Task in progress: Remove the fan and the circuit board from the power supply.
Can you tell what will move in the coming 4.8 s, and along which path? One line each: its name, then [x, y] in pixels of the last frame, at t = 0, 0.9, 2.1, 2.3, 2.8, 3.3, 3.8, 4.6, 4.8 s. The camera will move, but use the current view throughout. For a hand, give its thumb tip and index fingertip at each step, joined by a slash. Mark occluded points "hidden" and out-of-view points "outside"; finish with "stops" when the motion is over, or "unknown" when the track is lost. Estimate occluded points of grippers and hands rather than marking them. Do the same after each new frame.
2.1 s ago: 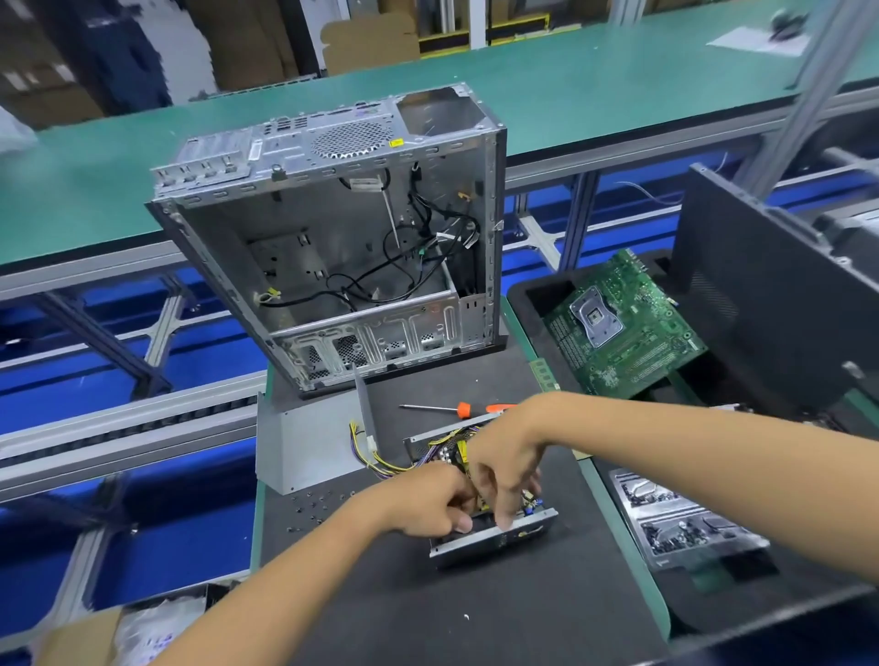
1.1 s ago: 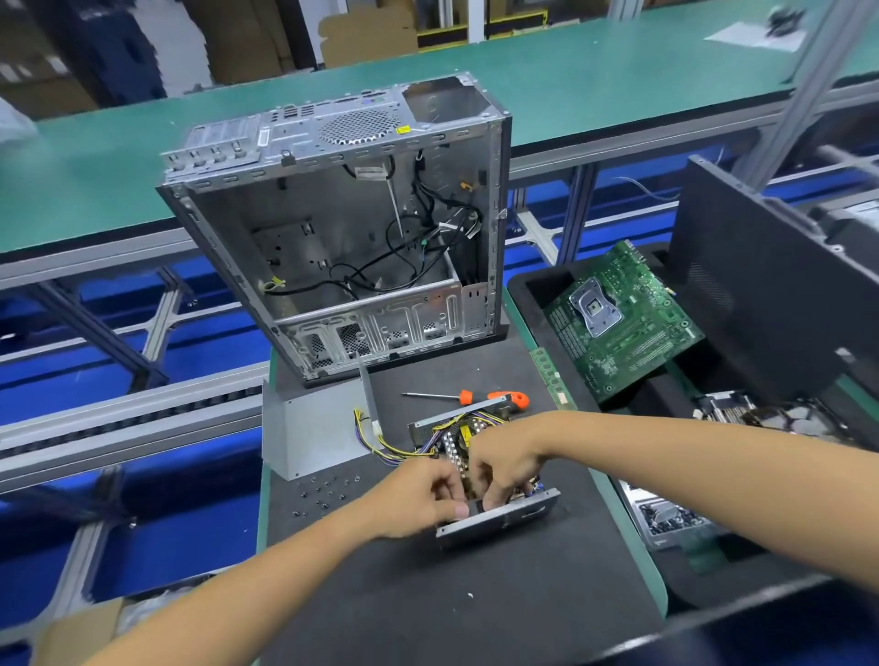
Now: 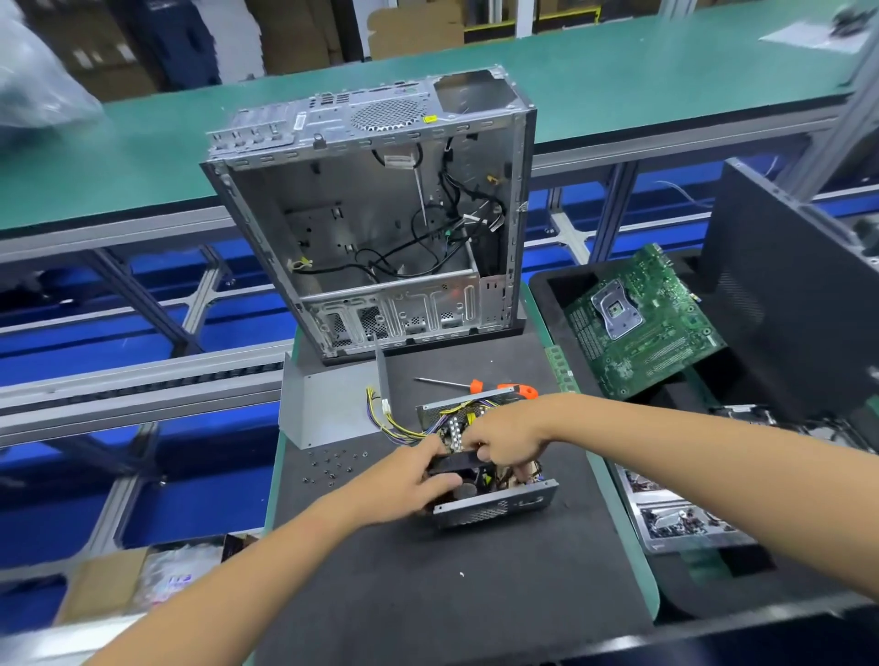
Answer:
black cooling fan: [457, 471] [497, 406] [474, 472] [473, 474] [470, 478] [471, 482] [471, 471] [352, 357] [324, 361]
left hand: [459, 475]/[442, 469] [497, 380]/[485, 382] [478, 446]/[514, 453] [484, 452]/[506, 459] [490, 458]/[510, 466] [480, 479]/[524, 462] [481, 451]/[512, 436] [354, 328]/[363, 330] [344, 347]/[347, 320]
right hand: [487, 442]/[491, 456] [540, 456]/[546, 442] [548, 466]/[551, 474] [541, 462]/[547, 465] [537, 463]/[537, 467] [536, 449]/[545, 453] [524, 429]/[522, 435] [367, 335]/[379, 330] [347, 337]/[357, 333]

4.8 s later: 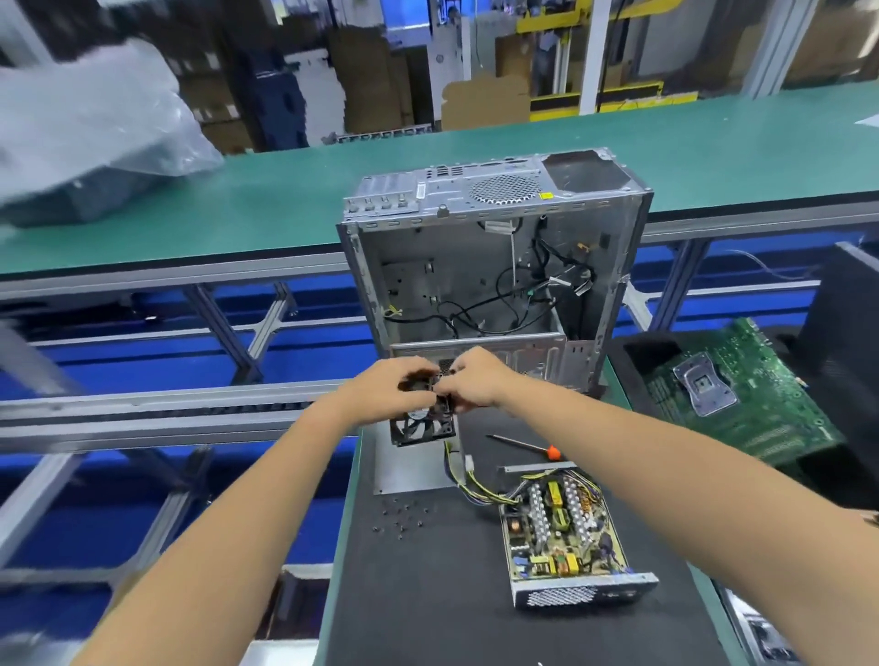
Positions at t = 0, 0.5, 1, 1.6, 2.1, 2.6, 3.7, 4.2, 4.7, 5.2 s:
black cooling fan: [420, 413] [399, 431] [406, 439] stops
power supply circuit board with wires: [562, 527] [562, 527] [562, 527] [562, 527] [559, 528] [562, 529] [585, 530] [586, 531] [588, 536] [605, 514]
metal power supply housing tray: [570, 544] [570, 544] [570, 544] [570, 544] [567, 543] [569, 545] [573, 555] [571, 558] stops
left hand: [441, 402]/[440, 374] [404, 460]/[407, 402] [405, 463]/[414, 408] [523, 431]/[512, 429] [541, 474]/[542, 467] [537, 468]/[547, 465] [543, 471]/[547, 471] [544, 472]/[543, 477] [529, 462]/[524, 472] [523, 462]/[526, 465]
right hand: [438, 390]/[451, 388] [425, 406]/[428, 402] [447, 408]/[434, 388] [547, 419]/[541, 404] [564, 509]/[594, 524] [579, 517]/[590, 520] [587, 498]/[609, 502] [601, 500]/[610, 507] [598, 499]/[618, 516] [602, 472]/[630, 485]

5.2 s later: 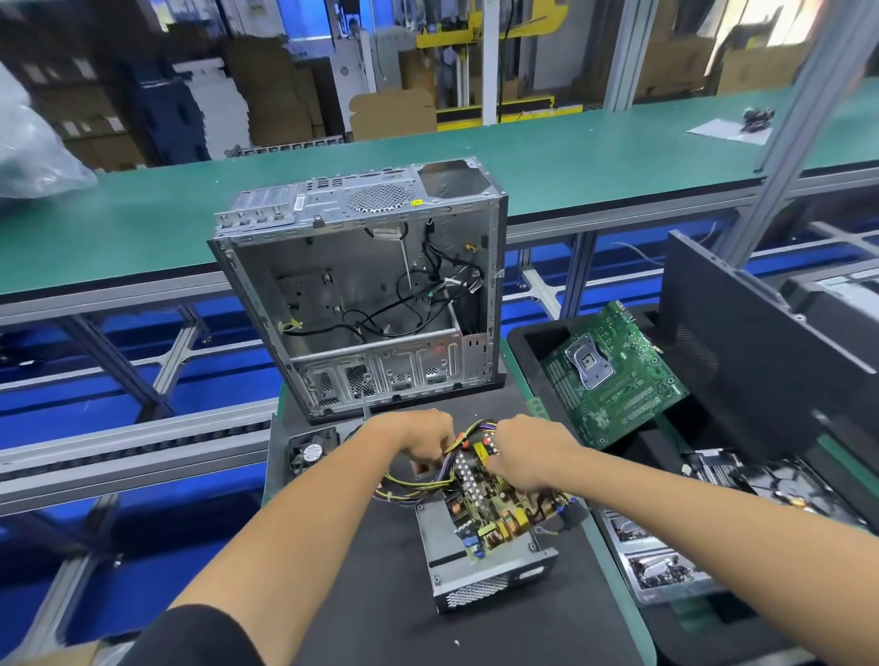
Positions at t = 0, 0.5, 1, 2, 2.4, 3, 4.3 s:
power supply circuit board with wires: [503, 489] [523, 444] [484, 406] [422, 440] [426, 436] [426, 437] [420, 444]
orange-handled screwdriver: [464, 441] [464, 441] [464, 441] [464, 441] [464, 441] [499, 442] [499, 455]
left hand: [429, 454]/[429, 456] [440, 483]/[426, 474] [429, 364]/[403, 381] [419, 460]/[430, 372] [419, 465]/[428, 376] [418, 467]/[429, 375] [416, 457]/[426, 379]
right hand: [492, 451]/[514, 458] [514, 398]/[541, 397] [486, 370]/[509, 371] [428, 416]/[441, 419] [448, 395]/[466, 398] [483, 451]/[479, 427] [500, 460]/[518, 460]

